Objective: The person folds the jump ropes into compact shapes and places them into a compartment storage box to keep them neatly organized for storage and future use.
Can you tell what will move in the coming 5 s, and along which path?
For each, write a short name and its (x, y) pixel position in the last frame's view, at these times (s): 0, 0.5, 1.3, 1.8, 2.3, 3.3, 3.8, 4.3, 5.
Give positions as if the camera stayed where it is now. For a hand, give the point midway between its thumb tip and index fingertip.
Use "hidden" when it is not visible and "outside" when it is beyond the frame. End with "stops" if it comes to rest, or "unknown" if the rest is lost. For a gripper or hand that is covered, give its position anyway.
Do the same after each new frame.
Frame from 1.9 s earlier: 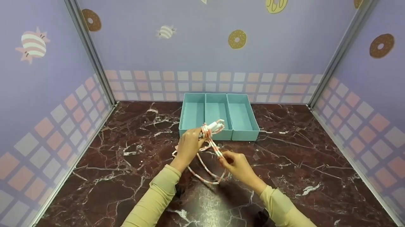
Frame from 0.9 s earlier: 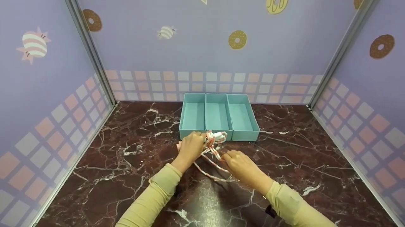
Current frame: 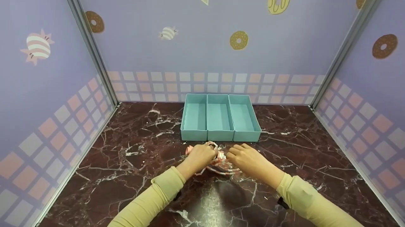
pink and white beaded jump rope: (217, 157) (220, 165) (226, 159) (228, 146) (226, 137) (215, 127) (215, 127) (213, 130) (216, 141)
left hand: (211, 154) (211, 156) (220, 157) (225, 147) (224, 135) (214, 127) (214, 128) (209, 131) (209, 139)
right hand: (227, 157) (226, 155) (224, 144) (226, 131) (228, 135) (226, 142) (226, 145) (226, 150) (228, 156)

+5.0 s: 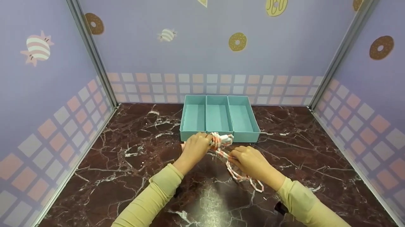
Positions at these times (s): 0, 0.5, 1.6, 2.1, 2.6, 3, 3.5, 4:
pink and white beaded jump rope: (215, 141) (218, 152) (229, 170) (230, 159) (224, 143) (218, 137) (207, 129) (208, 132)
left hand: (208, 140) (210, 147) (220, 170) (225, 161) (220, 148) (216, 140) (205, 135) (204, 136)
right hand: (227, 157) (229, 156) (229, 154) (225, 144) unknown

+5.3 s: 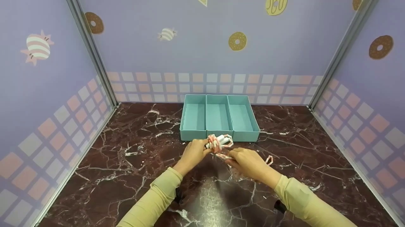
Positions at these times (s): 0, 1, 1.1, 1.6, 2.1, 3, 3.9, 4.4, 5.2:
pink and white beaded jump rope: (215, 144) (224, 163) (224, 165) (230, 175) (233, 173) (223, 142) (212, 135) (208, 133) (207, 138)
left hand: (209, 145) (216, 163) (217, 165) (222, 176) (224, 176) (218, 147) (205, 141) (204, 139) (200, 143)
right hand: (226, 158) (230, 156) (231, 156) (231, 160) (229, 155) (230, 146) (227, 155) (230, 161) (230, 162)

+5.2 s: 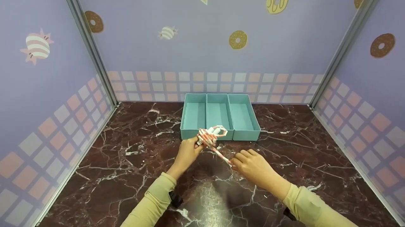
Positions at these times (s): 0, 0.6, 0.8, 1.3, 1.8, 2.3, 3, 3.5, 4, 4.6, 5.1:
pink and white beaded jump rope: (208, 137) (216, 150) (218, 153) (222, 161) (224, 165) (225, 163) (225, 153) (223, 147) (218, 143) stops
left hand: (201, 143) (206, 153) (207, 156) (212, 163) (215, 167) (215, 166) (216, 158) (216, 153) stops
right hand: (231, 161) (231, 158) (232, 154) (229, 150) (226, 148) (225, 148) (225, 147) (224, 145) (225, 149) stops

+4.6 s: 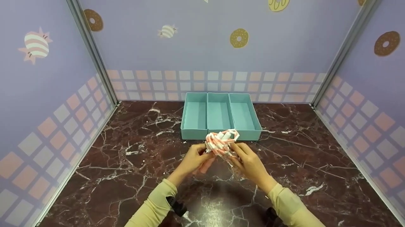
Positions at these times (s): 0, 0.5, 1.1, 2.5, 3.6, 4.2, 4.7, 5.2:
pink and white beaded jump rope: (218, 143) (218, 144) (222, 141) (225, 147) (223, 148) (223, 146) (224, 148) (226, 152)
left hand: (214, 150) (214, 150) (221, 148) (222, 153) (220, 156) (221, 155) (222, 156) (223, 159)
right hand: (227, 147) (228, 150) (235, 138) (236, 140) (235, 138) (236, 141) (241, 138) (243, 138)

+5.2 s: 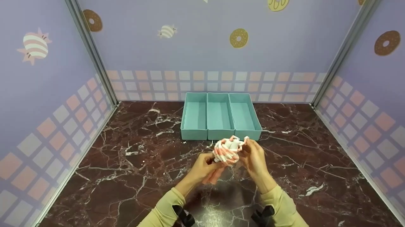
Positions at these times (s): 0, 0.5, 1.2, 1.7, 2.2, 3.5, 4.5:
pink and white beaded jump rope: (226, 153) (231, 162) (235, 174) (235, 176) (233, 172) (222, 154) (218, 146)
left hand: (223, 159) (227, 168) (225, 178) (223, 178) (222, 173) (214, 157) (210, 150)
right hand: (243, 138) (234, 142) (234, 145) (235, 144) (236, 139) (238, 132) (239, 131)

